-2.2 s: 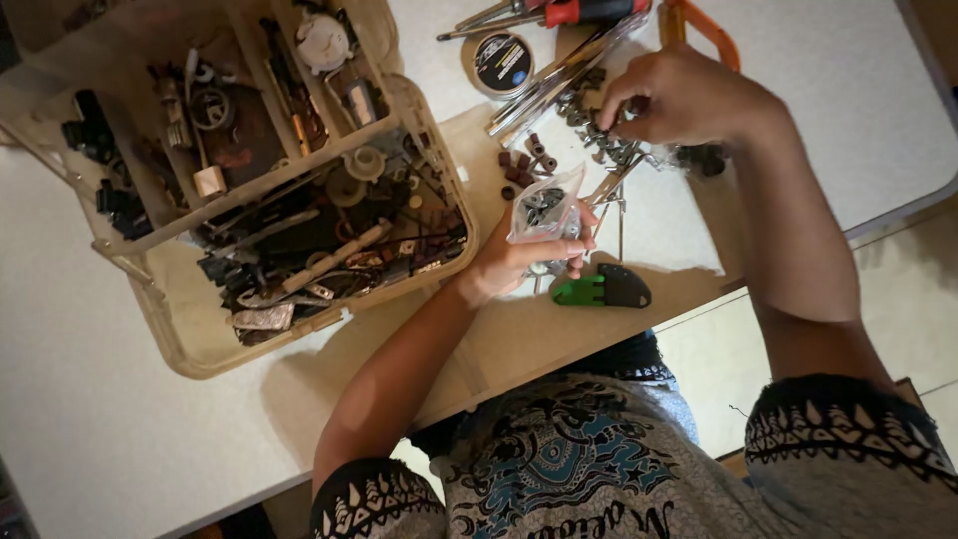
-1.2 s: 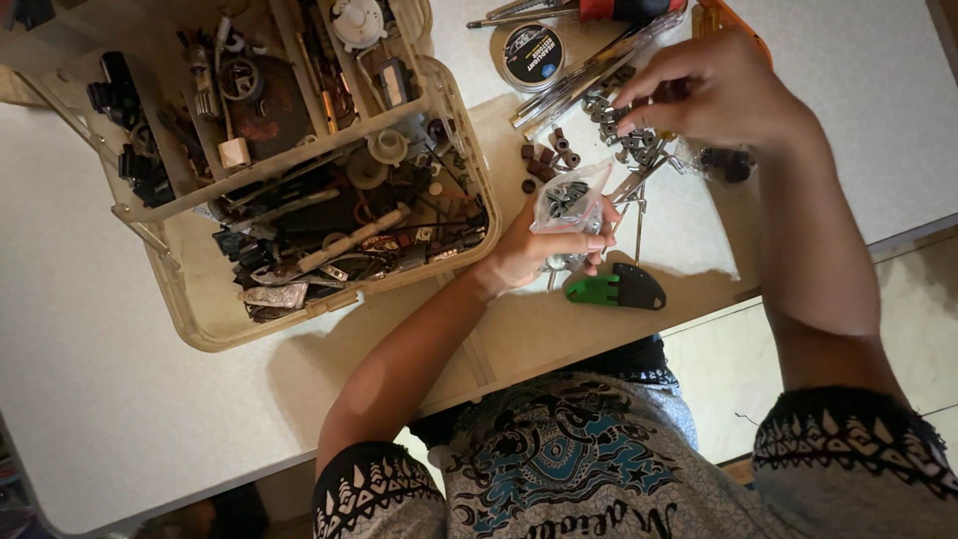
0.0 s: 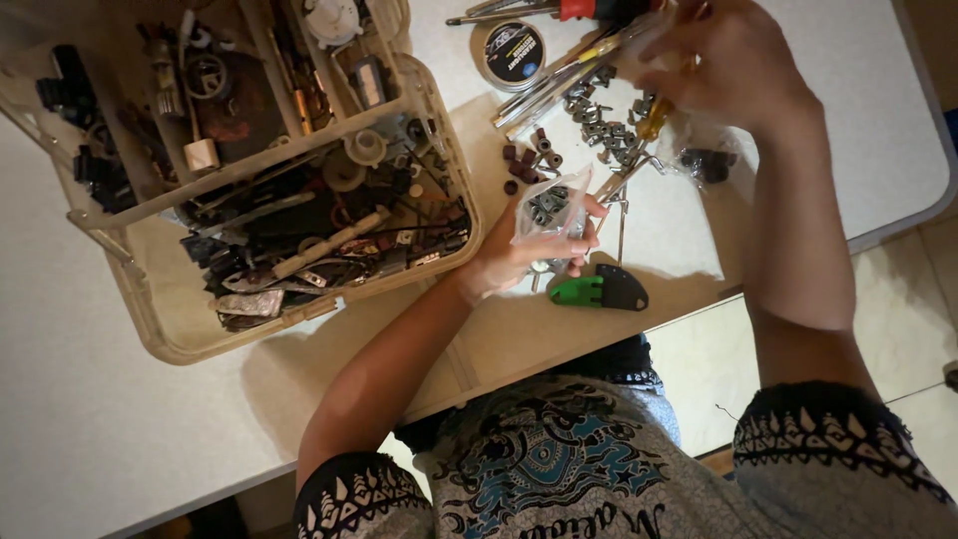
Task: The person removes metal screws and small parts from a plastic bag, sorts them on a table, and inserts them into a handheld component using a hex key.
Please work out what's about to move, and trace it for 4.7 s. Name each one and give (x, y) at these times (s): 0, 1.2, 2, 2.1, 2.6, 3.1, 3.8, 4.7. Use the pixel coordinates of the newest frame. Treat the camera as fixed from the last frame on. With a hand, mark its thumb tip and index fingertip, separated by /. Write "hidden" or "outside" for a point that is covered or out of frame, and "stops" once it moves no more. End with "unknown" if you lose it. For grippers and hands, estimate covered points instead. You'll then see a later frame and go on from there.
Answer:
small clear plastic bag of screws: (551, 213) (565, 209) (566, 210) (568, 212) (571, 214) (566, 216) stops
left hand: (588, 250)/(607, 192) (598, 248)/(610, 217) (596, 247)/(611, 217) (592, 250)/(610, 198) (596, 253)/(612, 219) (593, 254)/(609, 223) stops
right hand: (655, 86)/(656, 62) (618, 140)/(623, 126) (647, 73)/(633, 69) (651, 76)/(636, 66) (649, 78)/(646, 75) (638, 101)/(633, 84) (600, 178)/(589, 161) (657, 123)/(655, 95)

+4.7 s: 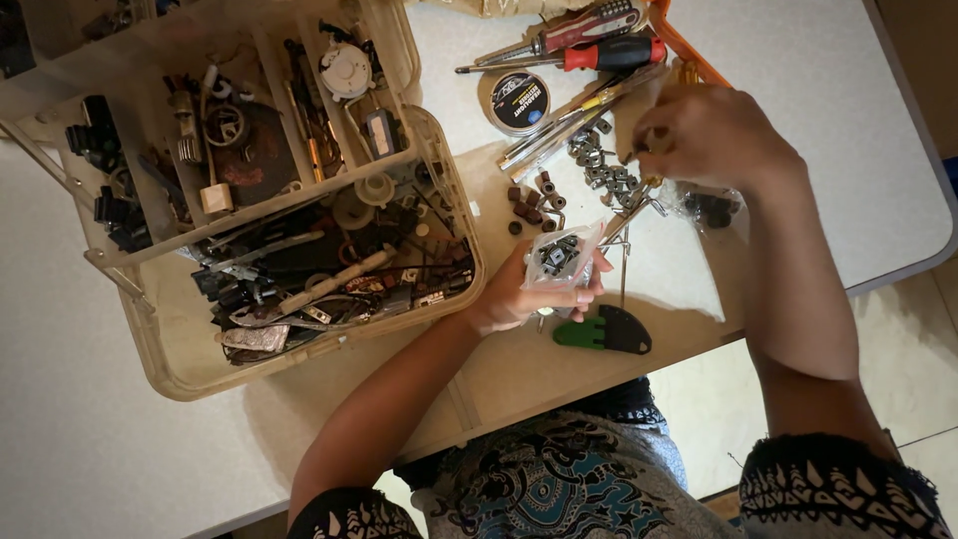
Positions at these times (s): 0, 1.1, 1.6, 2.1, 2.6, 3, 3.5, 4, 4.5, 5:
right hand: (649, 168)/(647, 141) (630, 144)/(614, 127) (584, 267)/(583, 260) (653, 148)/(654, 139) (645, 152)/(629, 147) (634, 153)/(634, 141) (626, 159)/(635, 144) (587, 259)/(584, 246) (605, 138)/(599, 126) (581, 177)/(563, 158)

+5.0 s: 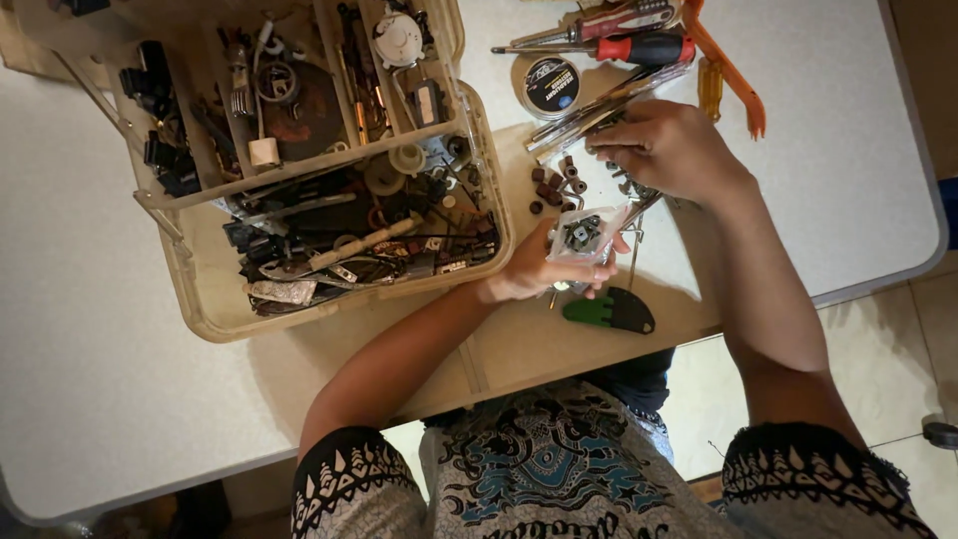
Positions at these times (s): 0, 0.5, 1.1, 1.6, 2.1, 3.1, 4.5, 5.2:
left hand: (609, 277)/(622, 251) (608, 276)/(625, 243) (611, 276)/(632, 234) (610, 272)/(624, 236) (610, 276)/(627, 246) stops
right hand: (606, 159)/(591, 139) (602, 155)/(589, 138) (607, 144)/(604, 133) (622, 224)/(614, 207) (646, 167)/(640, 167) (622, 127)/(638, 114) (616, 136)/(622, 129) (682, 105)/(673, 125)

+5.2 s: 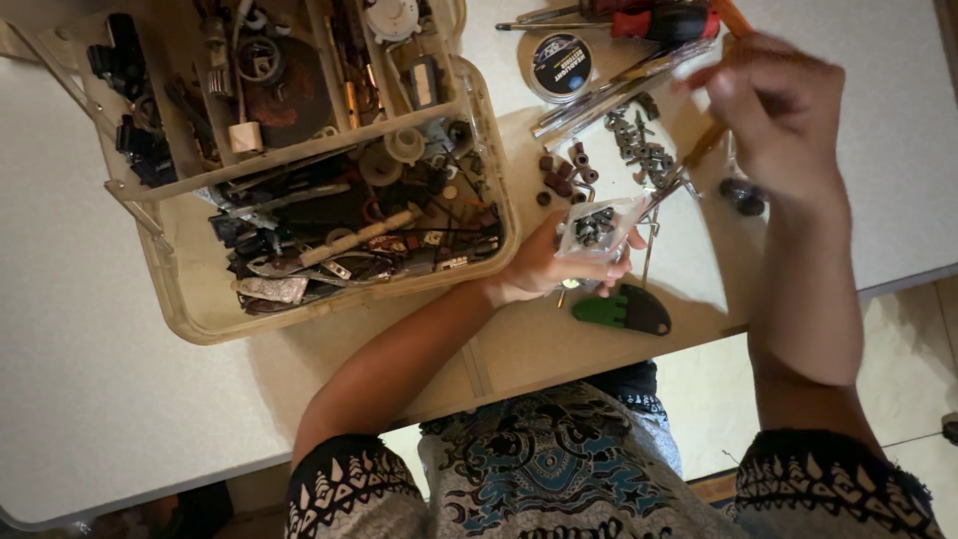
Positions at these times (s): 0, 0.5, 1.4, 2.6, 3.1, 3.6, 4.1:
right hand: (705, 92)/(694, 114) (660, 120)/(662, 96) (658, 141)/(669, 137) (648, 112)/(649, 103) (658, 126)/(655, 108) (664, 154)/(667, 149) (664, 143)/(651, 131)

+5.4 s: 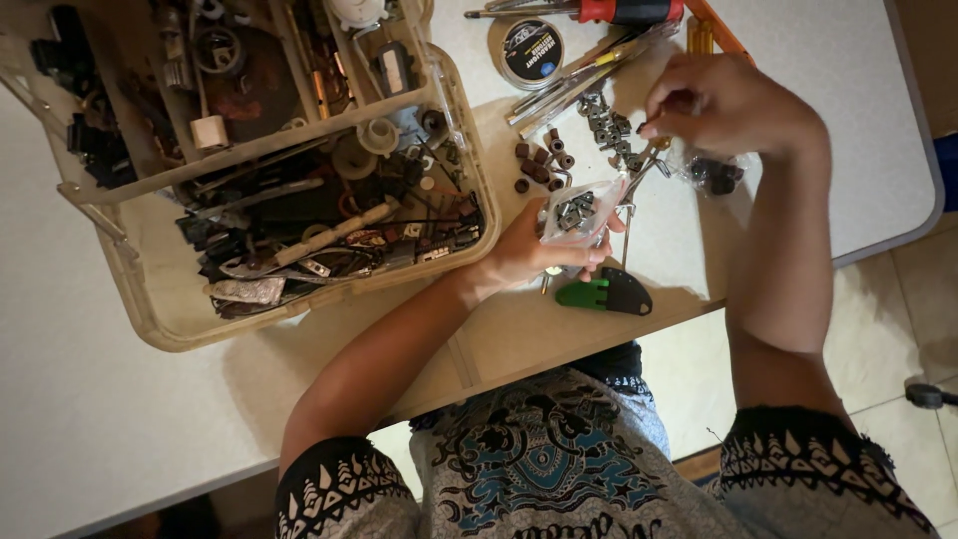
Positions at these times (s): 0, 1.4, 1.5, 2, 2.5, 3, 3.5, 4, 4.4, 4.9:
small dark screw: hidden hidden hidden hidden hidden hidden hidden (626, 116) (630, 107) (623, 183)
right hand: (656, 122)/(652, 113) (649, 169)/(652, 138) (640, 163)/(649, 124) (656, 118)/(652, 87) (652, 101)/(650, 87) (626, 168)/(618, 135) (645, 115)/(632, 90) (646, 131)/(639, 105) (639, 124)/(628, 92) (636, 194)/(644, 183)

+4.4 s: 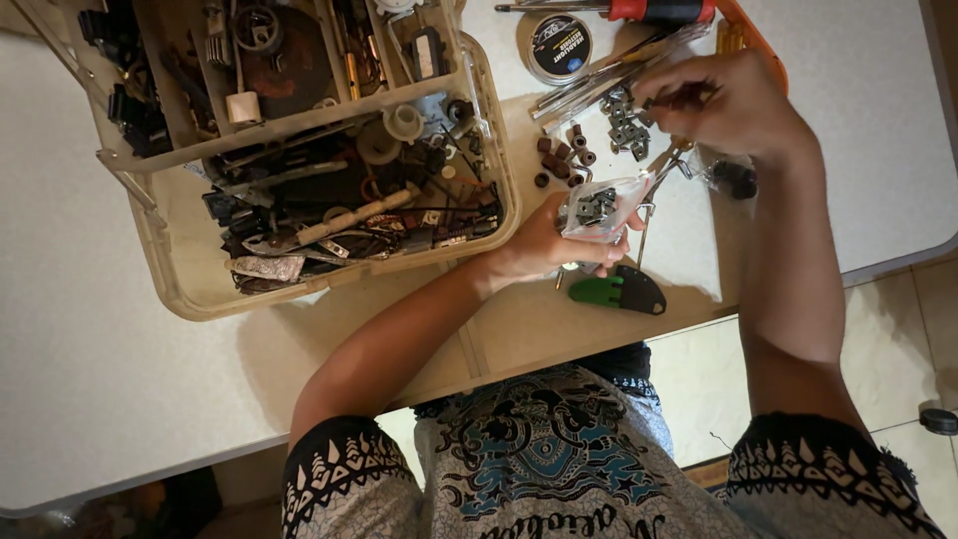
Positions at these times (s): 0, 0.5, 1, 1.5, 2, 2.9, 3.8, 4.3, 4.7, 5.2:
small dark screw: (647, 105) (637, 173) hidden hidden hidden hidden hidden hidden hidden hidden
small metal clip nut: hidden hidden hidden hidden hidden hidden (641, 129) (646, 174) hidden hidden
right hand: (655, 122)/(645, 90) (650, 184)/(658, 173) (626, 221)/(620, 199) (670, 116)/(666, 93) (658, 118)/(652, 92) (655, 144)/(659, 110) (652, 137)/(641, 120) (659, 178)/(654, 162) (633, 191)/(618, 174) (668, 135)/(662, 114)

